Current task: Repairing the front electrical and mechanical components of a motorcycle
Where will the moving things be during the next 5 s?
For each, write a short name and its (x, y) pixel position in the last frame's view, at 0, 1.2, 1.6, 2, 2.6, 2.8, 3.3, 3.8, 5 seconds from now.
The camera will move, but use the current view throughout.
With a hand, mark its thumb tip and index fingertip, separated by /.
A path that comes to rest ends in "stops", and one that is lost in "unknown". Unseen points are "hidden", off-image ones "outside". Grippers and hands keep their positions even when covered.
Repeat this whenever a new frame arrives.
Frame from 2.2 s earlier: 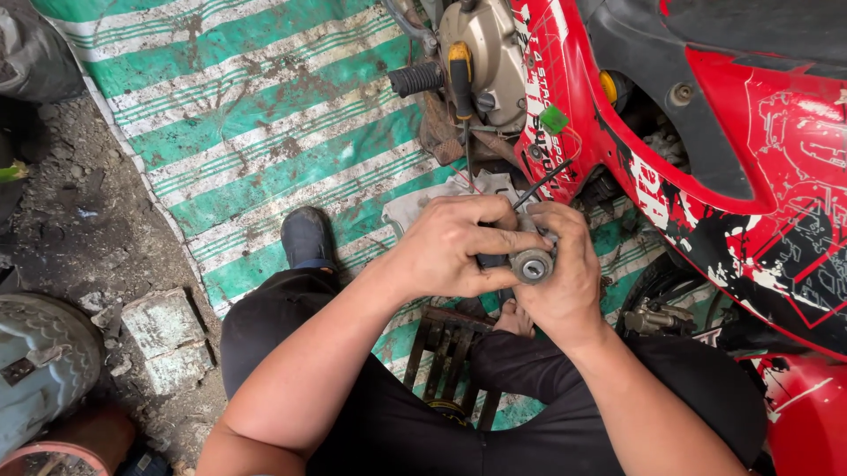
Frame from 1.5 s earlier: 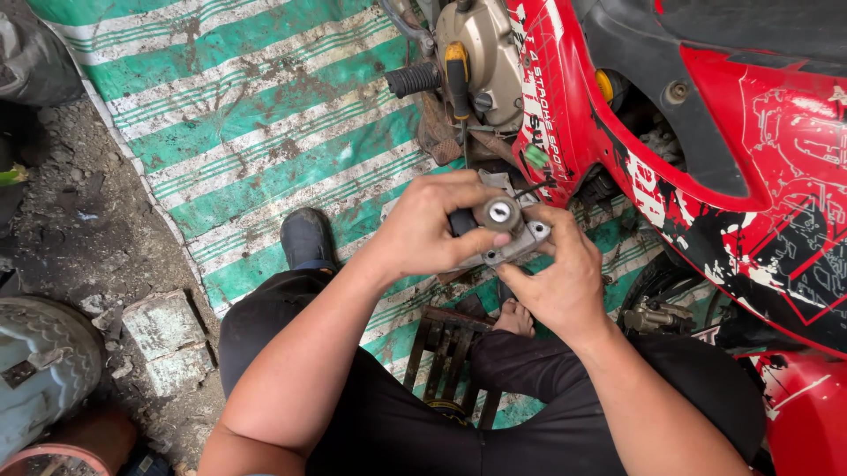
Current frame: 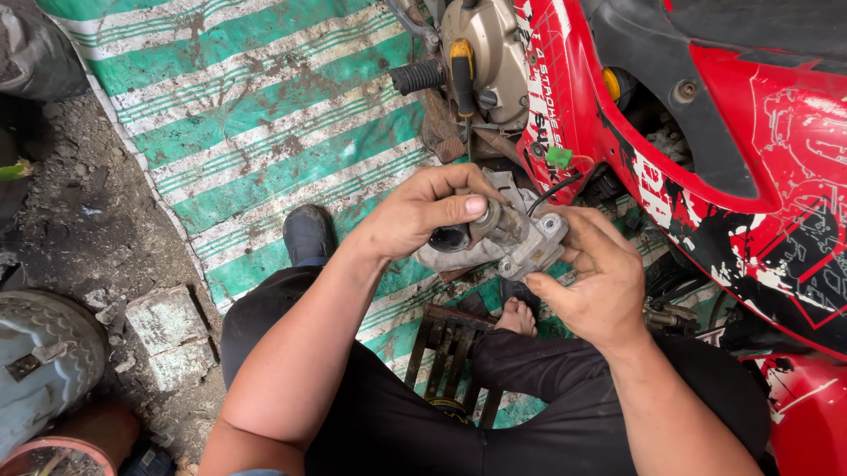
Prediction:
metal ignition switch with wire and green connector: (516, 235) (546, 192) (524, 188) (457, 213) (394, 119) (396, 118) (377, 129) (411, 134) (401, 156)
red and white spray can with straw: hidden (497, 206) (497, 206) (497, 206) (497, 206) (497, 206) (494, 215) (614, 298) (500, 317)
small black plastic cap: (449, 238) (454, 217) stops
left hand: (479, 205)/(496, 199) (429, 230)/(431, 214) (422, 159)/(421, 159) (479, 223)/(471, 177) (431, 147)/(391, 107) (414, 148)/(398, 82) (390, 150)/(390, 90) (395, 166)/(394, 100) (362, 101)/(393, 121)
right hand: (523, 270)/(551, 211) (553, 222)/(559, 195) (524, 233)/(531, 189) (460, 255)/(479, 191) (455, 253)/(471, 249) (476, 240)/(523, 220) (480, 229)/(511, 190) (663, 307)/(721, 195) (484, 317)/(516, 259)

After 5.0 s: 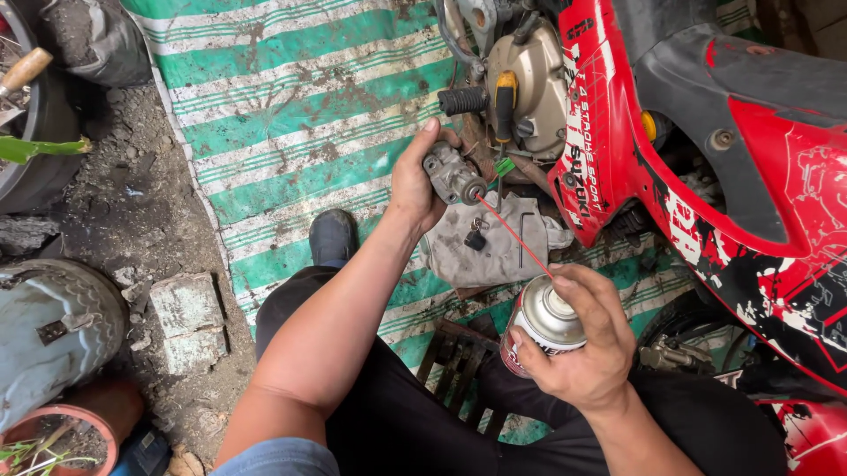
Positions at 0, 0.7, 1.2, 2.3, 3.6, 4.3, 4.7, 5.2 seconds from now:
metal ignition switch with wire and green connector: (453, 175) (457, 177) (453, 172) (449, 145) (418, 141) (409, 137) (414, 150) (410, 148)
red and white spray can with straw: (543, 327) (545, 326) (556, 324) (523, 245) stops
left hand: (427, 122)/(451, 142) (433, 123)/(455, 144) (424, 120)/(450, 140) (420, 102)/(442, 115) (382, 101)/(410, 112) (373, 101)/(397, 104) (383, 127)/(395, 104) (380, 126)/(393, 110)
right hand: (517, 329)/(559, 279) (518, 327)/(557, 277) (534, 326)/(582, 273) (522, 262)/(535, 226) (483, 210)/(489, 212) (489, 208)/(494, 213) (481, 201)/(478, 202) (492, 221)/(488, 213)

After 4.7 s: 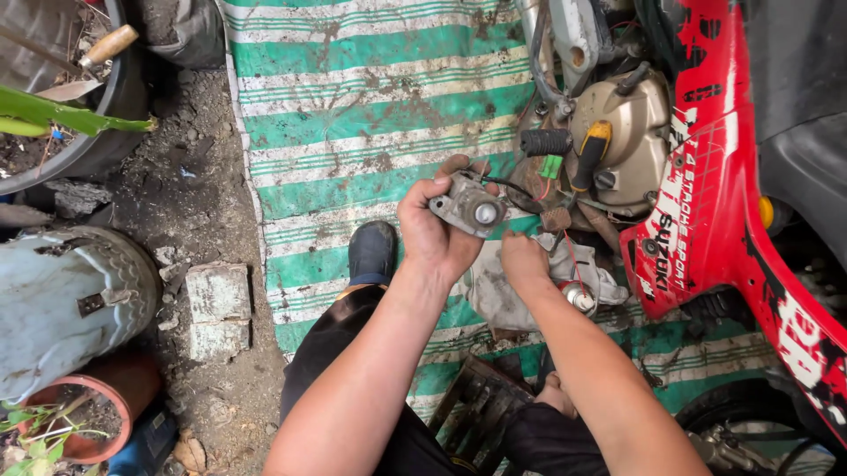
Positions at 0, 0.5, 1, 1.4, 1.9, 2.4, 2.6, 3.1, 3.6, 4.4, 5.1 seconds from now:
metal ignition switch with wire and green connector: (471, 208) (467, 205) (467, 207) (489, 238) (529, 277) (541, 284) (548, 265) (548, 268) (552, 276) stops
key with metal clip ring: hidden (526, 288) (545, 387) (636, 468) (755, 434) (789, 419) (795, 418) (808, 411) (807, 404) (745, 390) (716, 377)
left hand: (443, 181)/(458, 159) (440, 180)/(455, 164) (439, 180)/(449, 163) (475, 184)/(509, 213) (546, 224)/(551, 266) (551, 242)/(564, 267) (529, 236)/(560, 237) (532, 236)/(549, 229) (541, 243)/(564, 235) (544, 227)/(557, 220) (546, 227)/(554, 221)
right hand: (516, 245)/(512, 244) (528, 270)/(525, 261) (577, 326)/(578, 322) (634, 386)/(609, 355) (676, 378)/(653, 365) (679, 386)/(661, 349) (678, 380)/(665, 351) (670, 361)/(652, 329) (657, 349)/(650, 330) (643, 342)/(638, 339) (610, 330)/(607, 328)

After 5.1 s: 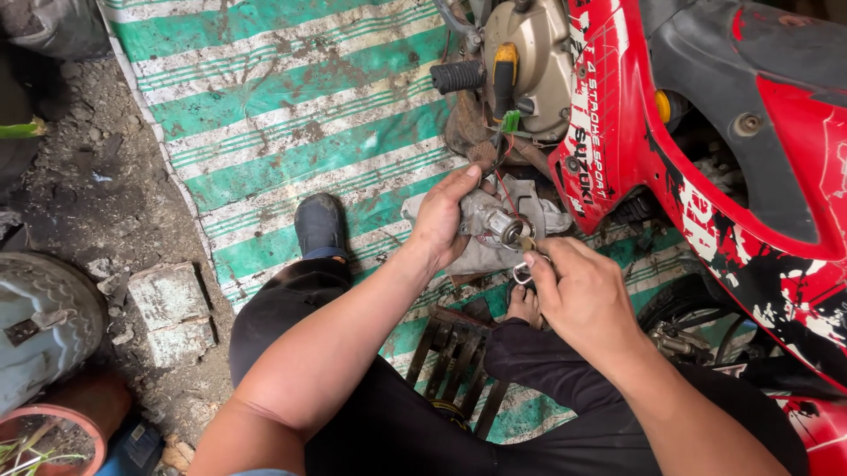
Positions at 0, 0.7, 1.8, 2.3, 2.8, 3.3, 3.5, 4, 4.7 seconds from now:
metal ignition switch with wire and green connector: (492, 221) (496, 221) (502, 220) (495, 216) (500, 211) (498, 208) (502, 210) (495, 201) (495, 220)
key with metal clip ring: (527, 255) (523, 257) (524, 261) (520, 254) (530, 244) (529, 244) (535, 237) (528, 232) (530, 246)
left hand: (474, 169)/(484, 163) (482, 171)/(487, 183) (493, 177)/(498, 184) (491, 168)/(496, 176) (487, 168)/(493, 172) (484, 156)/(488, 168) (490, 161)/(497, 170) (481, 148)/(488, 159) (488, 155)/(494, 193)
right hand: (532, 258)/(532, 257) (529, 243)/(540, 272) (526, 249)/(535, 276) (527, 244)/(527, 261) (545, 229)/(536, 256) (534, 241)/(538, 254) (536, 240)/(538, 251) (536, 232)/(534, 244) (525, 245)/(532, 248)

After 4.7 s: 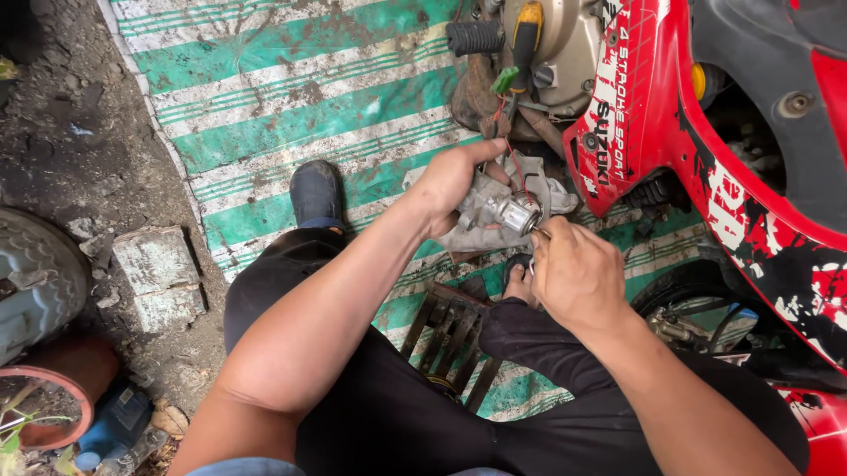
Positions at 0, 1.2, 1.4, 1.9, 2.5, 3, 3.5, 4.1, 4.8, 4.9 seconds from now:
metal ignition switch with wire and green connector: (504, 208) (505, 196) (503, 197) (508, 199) (497, 195) (493, 199) (498, 214) (494, 227) (491, 234) (488, 233)
key with metal clip ring: (541, 235) (543, 220) (539, 231) (551, 214) (541, 229) (542, 244) (528, 265) (512, 272) (509, 281) (505, 277)
left hand: (501, 139)/(505, 180) (507, 129)/(508, 164) (509, 140)/(507, 165) (501, 151)/(501, 156) (495, 149)/(488, 159) (498, 156)/(486, 168) (515, 185)/(492, 195) (522, 202)/(494, 215) (520, 212)/(495, 223) (520, 210)/(495, 221)
right hand: (536, 234)/(543, 238) (548, 217)/(546, 223) (552, 218)/(546, 232) (562, 203)/(559, 233) (573, 213)/(543, 234) (540, 232)/(544, 253) (536, 255)/(535, 277) (506, 272)/(504, 287) (498, 279)/(512, 316) (494, 280)/(512, 317)

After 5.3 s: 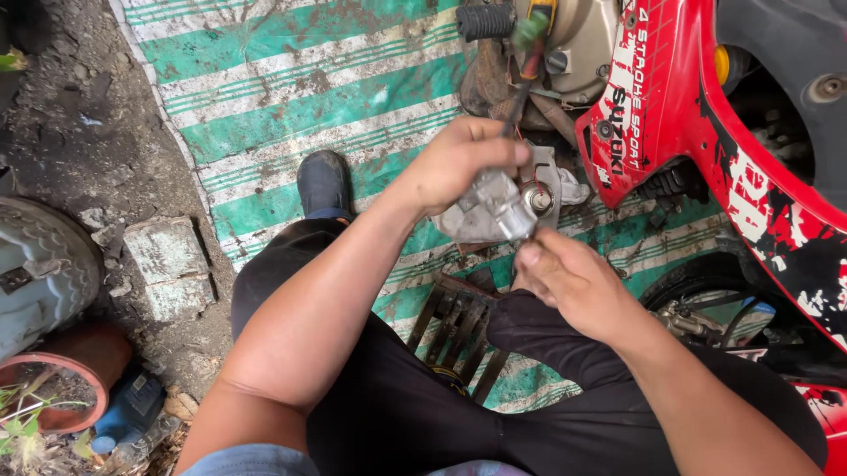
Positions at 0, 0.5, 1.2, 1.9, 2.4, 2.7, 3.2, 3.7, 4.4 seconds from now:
metal ignition switch with wire and green connector: (502, 202) (514, 196) (549, 192) (546, 173) (454, 104) (461, 115) (511, 178) (577, 305) outside
key with metal clip ring: (524, 247) (554, 214) (584, 221) (548, 227) (486, 279) (476, 261) (480, 253) hidden hidden
left hand: (529, 155)/(517, 168) (515, 121)/(514, 151) (527, 217)/(541, 169) (543, 202)/(538, 147) (452, 96)/(447, 78) (466, 103)/(458, 89) (500, 122)/(523, 153) (585, 261)/(580, 277) outside
right hand: (526, 251)/(526, 265) (561, 208)/(565, 235) (592, 179)/(579, 189) (557, 199)/(541, 204) (487, 277)/(484, 285) (476, 245)/(478, 246) (490, 286)/(496, 281) outside outside

